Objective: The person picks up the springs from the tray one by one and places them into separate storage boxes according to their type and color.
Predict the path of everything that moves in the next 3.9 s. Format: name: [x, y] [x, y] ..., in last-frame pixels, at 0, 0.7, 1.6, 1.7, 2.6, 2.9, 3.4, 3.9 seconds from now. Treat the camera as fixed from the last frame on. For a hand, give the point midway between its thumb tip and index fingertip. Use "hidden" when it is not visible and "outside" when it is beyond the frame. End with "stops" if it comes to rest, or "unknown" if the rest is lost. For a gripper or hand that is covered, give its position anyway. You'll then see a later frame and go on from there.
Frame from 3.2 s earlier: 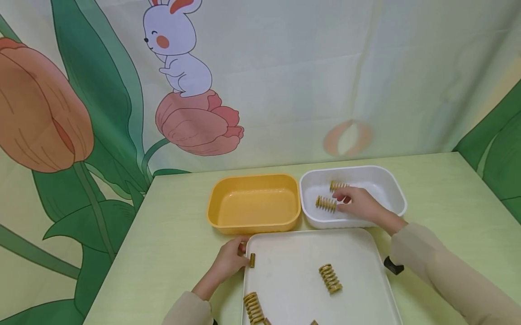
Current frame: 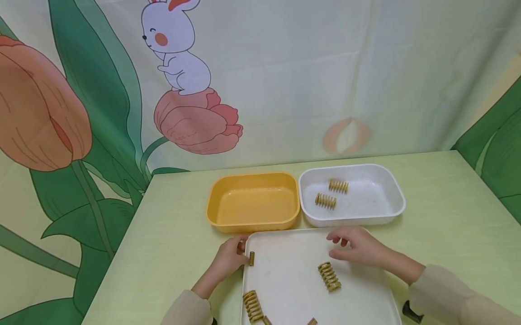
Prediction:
right hand: [316, 237] [316, 246] [313, 255] [313, 256] [312, 259] [313, 259] [318, 260] [319, 259]

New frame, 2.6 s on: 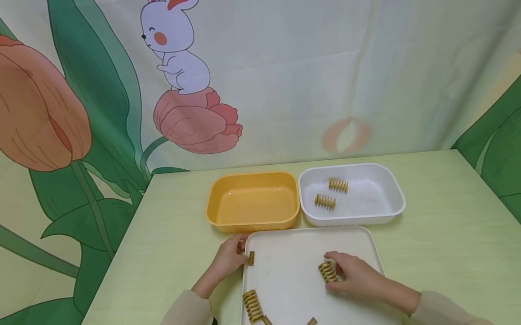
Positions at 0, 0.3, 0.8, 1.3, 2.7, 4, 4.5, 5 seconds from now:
large gold coil spring: [329, 274] [330, 274] [331, 272] [332, 271] [332, 253] [337, 222] [339, 212] [342, 207]
right hand: [312, 259] [313, 258] [318, 260] [319, 259] [320, 242] [323, 216] [326, 208] [327, 202]

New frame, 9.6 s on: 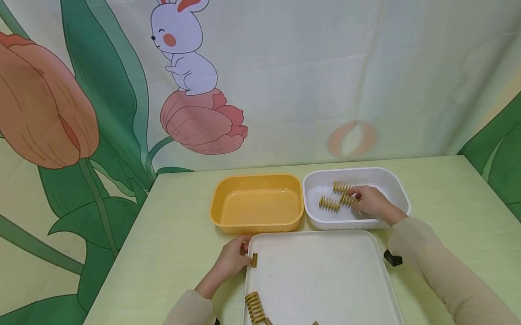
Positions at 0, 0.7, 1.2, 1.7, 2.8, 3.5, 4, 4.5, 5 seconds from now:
right hand: [335, 197] [334, 196] [337, 198] [338, 201] [341, 203] [335, 205] [327, 208] [319, 210] [312, 213]

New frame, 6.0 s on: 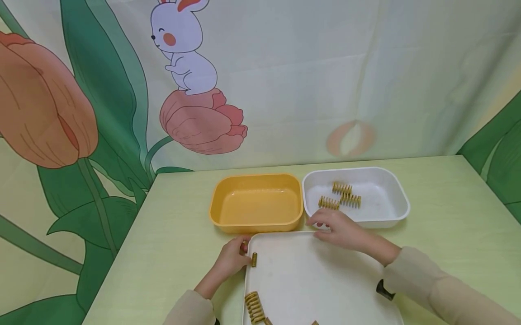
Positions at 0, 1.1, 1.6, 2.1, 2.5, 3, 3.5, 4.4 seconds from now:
right hand: [300, 222] [285, 233] [278, 236] [272, 240] [267, 242] [262, 244] [257, 248] [252, 247]

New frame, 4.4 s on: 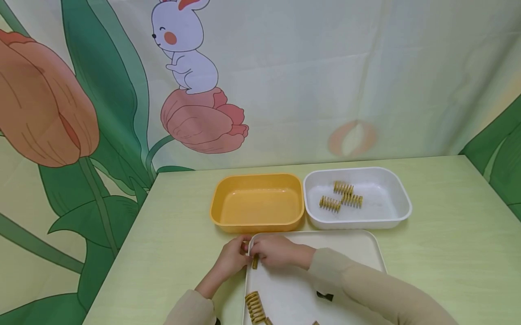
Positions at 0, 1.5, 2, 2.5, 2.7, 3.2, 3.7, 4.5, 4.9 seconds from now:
small gold coil spring: [256, 262] [260, 255] [261, 245] [260, 234] [262, 230] [263, 222] [263, 218] [262, 211] [262, 210]
right hand: [253, 247] [258, 243] [257, 236] [257, 225] [257, 221] [259, 216] [259, 212] [259, 207] [258, 205]

